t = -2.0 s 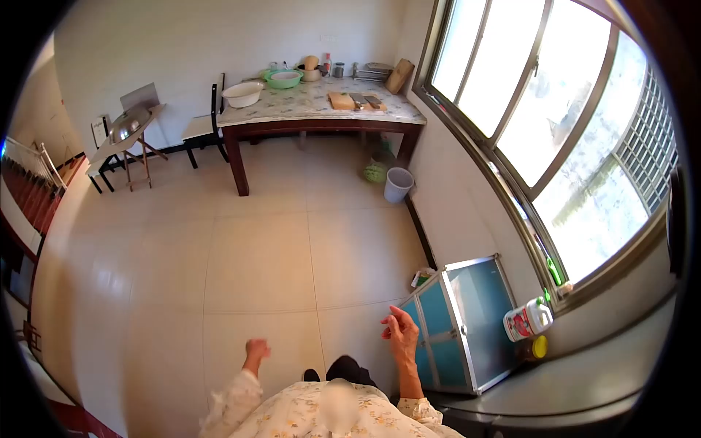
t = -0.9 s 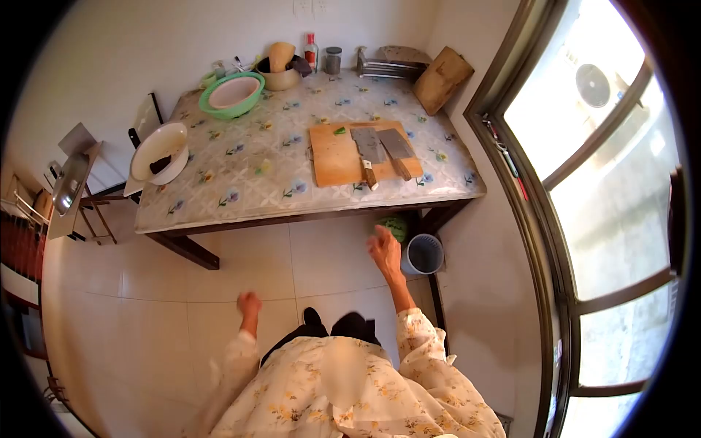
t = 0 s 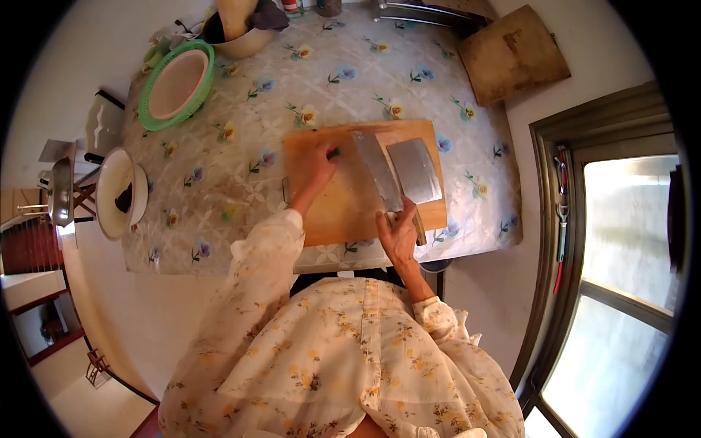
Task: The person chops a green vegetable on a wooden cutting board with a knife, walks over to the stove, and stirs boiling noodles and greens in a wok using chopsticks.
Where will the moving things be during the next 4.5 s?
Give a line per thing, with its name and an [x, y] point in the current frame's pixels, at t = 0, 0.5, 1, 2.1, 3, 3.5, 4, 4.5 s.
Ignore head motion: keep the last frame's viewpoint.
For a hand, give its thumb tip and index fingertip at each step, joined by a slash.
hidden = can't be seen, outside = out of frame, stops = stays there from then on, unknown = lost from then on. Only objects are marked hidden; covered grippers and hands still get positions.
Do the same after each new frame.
kitchen knife with narrow blade and pale-collared handle: [382, 182] [362, 185] [350, 191] [347, 189] [342, 186] [346, 189] [344, 184] [336, 183]
small green vegetable (pepper): [333, 153] [337, 191] [337, 192] [336, 192] [334, 194] stops
left hand: [337, 157]/[333, 148] [336, 193]/[331, 188] [340, 191]/[336, 189] [338, 191]/[333, 195] [338, 192]/[332, 197] stops
right hand: [383, 216]/[402, 200] [375, 213]/[378, 213] [363, 215]/[366, 218] [362, 213]/[370, 217] [356, 208]/[363, 213] [359, 213]/[367, 220] [354, 206]/[361, 212] [350, 206]/[359, 212]

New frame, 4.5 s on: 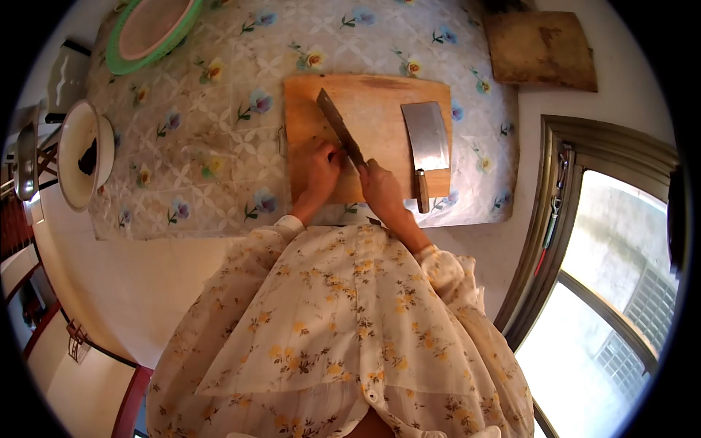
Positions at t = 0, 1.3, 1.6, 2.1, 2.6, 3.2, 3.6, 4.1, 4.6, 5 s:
kitchen knife with narrow blade and pale-collared handle: [347, 140] [361, 142] [359, 148] [371, 141] [369, 158] [372, 147] [376, 163] [376, 161] [373, 149] [375, 159]
small green vegetable (pepper): [340, 154] [342, 151] [341, 152] [353, 151] stops
left hand: [341, 153]/[337, 156] [338, 156]/[337, 151] [342, 157]/[337, 155] [345, 156]/[341, 149] [337, 163]/[336, 135] [334, 155]/[326, 154] [336, 167]/[332, 167] [334, 168]/[332, 167] [342, 158]/[334, 158] [334, 165]/[332, 165]
right hand: [364, 169]/[372, 176] [373, 172]/[378, 175] [376, 178]/[380, 181] [389, 171]/[394, 173] [390, 165]/[388, 163] [389, 152]/[399, 143] [395, 172]/[407, 164] [395, 169]/[406, 161] [394, 156]/[403, 146] [393, 165]/[402, 156]

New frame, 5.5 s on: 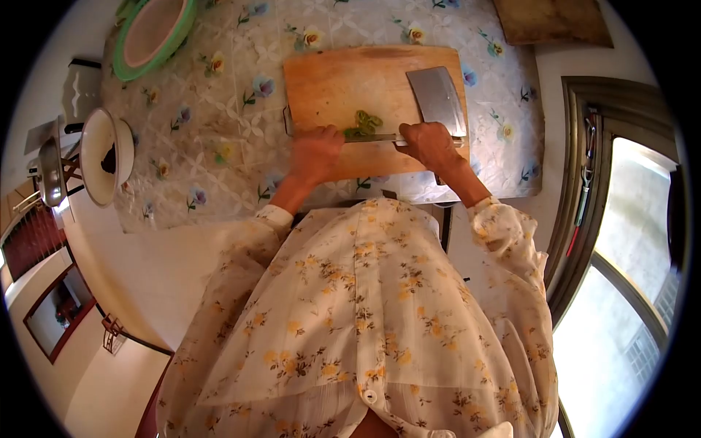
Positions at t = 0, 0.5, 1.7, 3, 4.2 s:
kitchen knife with narrow blade and pale-collared handle: [377, 138] [379, 144] [381, 124] [382, 125] [385, 133]
right hand: [399, 148]/[411, 141] [400, 154]/[412, 147] [402, 132]/[413, 121] [403, 134]/[414, 123] [407, 142]/[418, 133]

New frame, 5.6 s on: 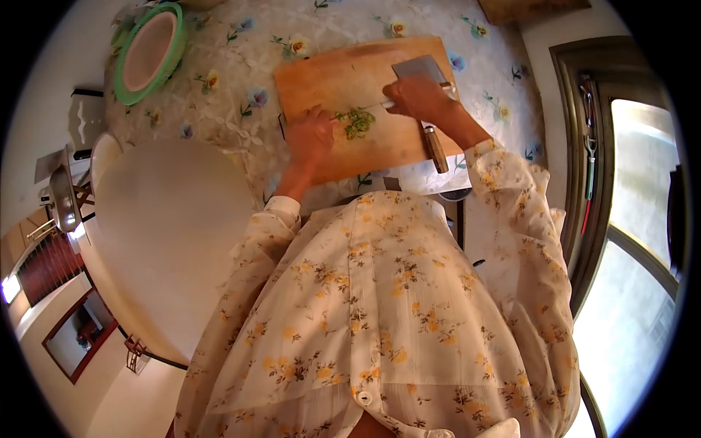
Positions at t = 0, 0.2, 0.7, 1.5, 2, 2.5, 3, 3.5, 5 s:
kitchen knife with narrow blade and pale-collared handle: [368, 107] [369, 109] [373, 115] [372, 123] [371, 113] [372, 126] [366, 132] [343, 136] [369, 150]
left hand: [336, 123]/[327, 125] [334, 120]/[329, 121] [343, 129]/[336, 128] [339, 136]/[332, 137] [335, 130]/[332, 131] [337, 135]/[329, 135] [329, 138]/[324, 132] [292, 140]/[290, 130] [326, 128]/[343, 129]
right hand: [392, 112]/[400, 99] [391, 112]/[398, 100] [398, 121]/[406, 109] [396, 127]/[401, 115] [395, 118]/[402, 105] [393, 133]/[400, 122] [388, 140]/[398, 133] [371, 152]/[384, 150] [410, 163]/[417, 159]

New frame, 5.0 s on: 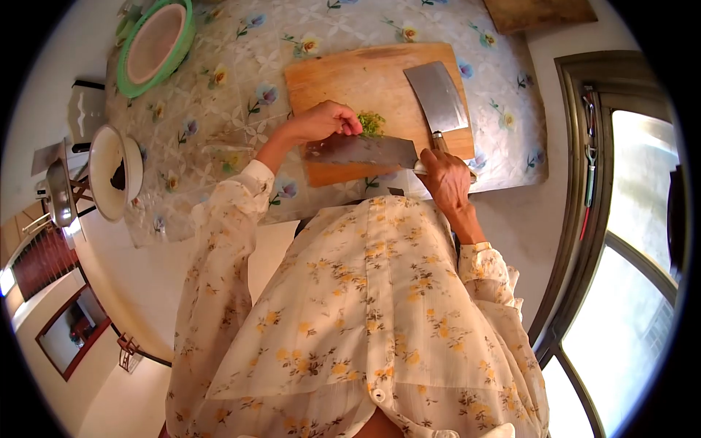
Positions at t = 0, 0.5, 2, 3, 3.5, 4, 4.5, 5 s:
kitchen knife with narrow blade and pale-collared handle: [381, 152] [395, 138] [399, 90] hidden hidden hidden hidden hidden
left hand: [339, 129]/[356, 130] [304, 103]/[307, 96] [305, 171]/[302, 168] unknown
right hand: [421, 166]/[429, 163] [421, 163]/[433, 163] [419, 129]/[429, 120] unknown

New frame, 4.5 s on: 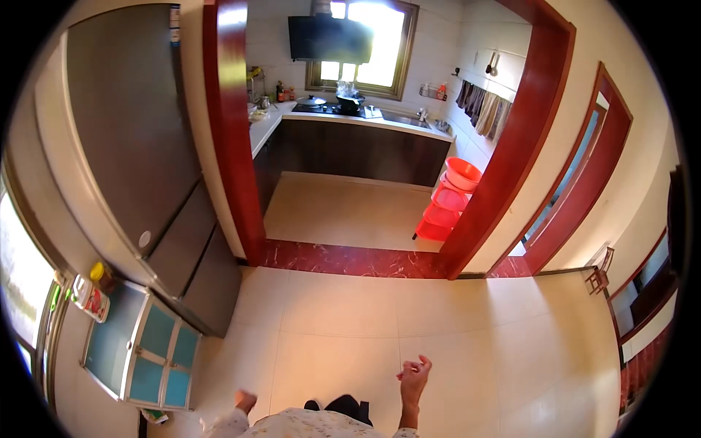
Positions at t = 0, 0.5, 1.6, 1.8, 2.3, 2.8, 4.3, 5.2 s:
pair of wooden chopsticks: hidden hidden [373, 117] [373, 117] [373, 117] [373, 116] [353, 87] [352, 87]
left hand: [252, 399]/[250, 399] [290, 301]/[282, 301] [322, 159]/[318, 159] [320, 175]/[320, 175] [308, 153]/[307, 154] [318, 128]/[315, 130] [352, 82]/[354, 84] [350, 82]/[353, 83]
right hand: [406, 364]/[418, 357] [424, 231]/[431, 229] [386, 135]/[390, 135] [376, 120]/[378, 120] [368, 113]/[368, 115] [369, 117]/[368, 116] [361, 83]/[360, 85] [360, 84]/[359, 86]

